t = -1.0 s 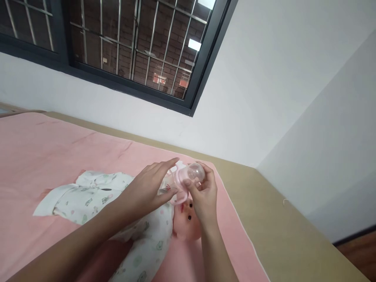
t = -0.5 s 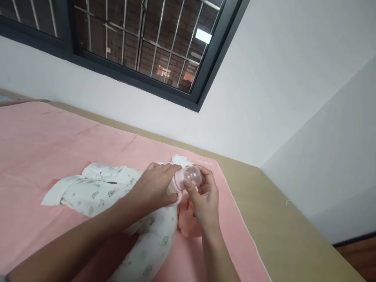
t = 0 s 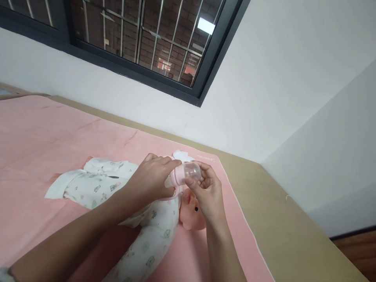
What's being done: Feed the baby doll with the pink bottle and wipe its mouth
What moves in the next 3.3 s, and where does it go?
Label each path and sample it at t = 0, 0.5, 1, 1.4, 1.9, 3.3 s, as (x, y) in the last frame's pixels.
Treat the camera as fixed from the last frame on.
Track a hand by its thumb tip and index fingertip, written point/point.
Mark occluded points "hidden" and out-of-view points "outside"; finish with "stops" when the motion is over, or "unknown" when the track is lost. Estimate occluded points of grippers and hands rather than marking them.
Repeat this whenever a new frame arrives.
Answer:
pink baby bottle: (175, 178) (172, 178) (173, 172) (152, 155) (140, 141) (143, 148)
clear bottle cap: (193, 172) (191, 173) (215, 167) (219, 177) (211, 184) (208, 183)
left hand: (167, 183)/(179, 171) (167, 183)/(178, 175) (164, 180)/(176, 169) (147, 163)/(152, 153) (151, 147)/(141, 136) (142, 151)/(136, 130)
right hand: (186, 178)/(192, 164) (185, 179)/(193, 165) (212, 171)/(218, 160) (212, 175)/(221, 170) (209, 179)/(217, 177) (217, 178)/(216, 177)

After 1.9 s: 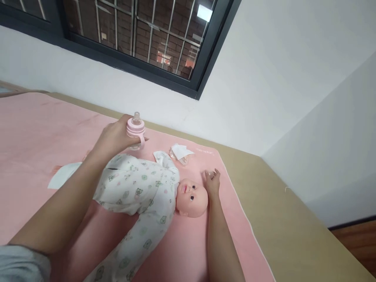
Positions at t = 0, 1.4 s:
pink baby bottle: (136, 133) (141, 142)
left hand: (146, 139)/(136, 128) (140, 145)/(133, 124)
right hand: (206, 171)/(215, 169) (215, 169)/(214, 169)

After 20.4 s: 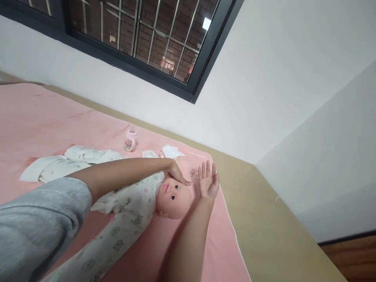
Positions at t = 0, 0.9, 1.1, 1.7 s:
white tissue: (172, 151) (181, 151) (183, 150) (163, 161)
left hand: (192, 190)/(183, 190) (182, 161)/(179, 157) (187, 151)/(186, 154) (155, 161)/(163, 145)
right hand: (217, 171)/(213, 164) (215, 175)/(214, 171) (215, 167)/(212, 162) (173, 156)/(177, 144)

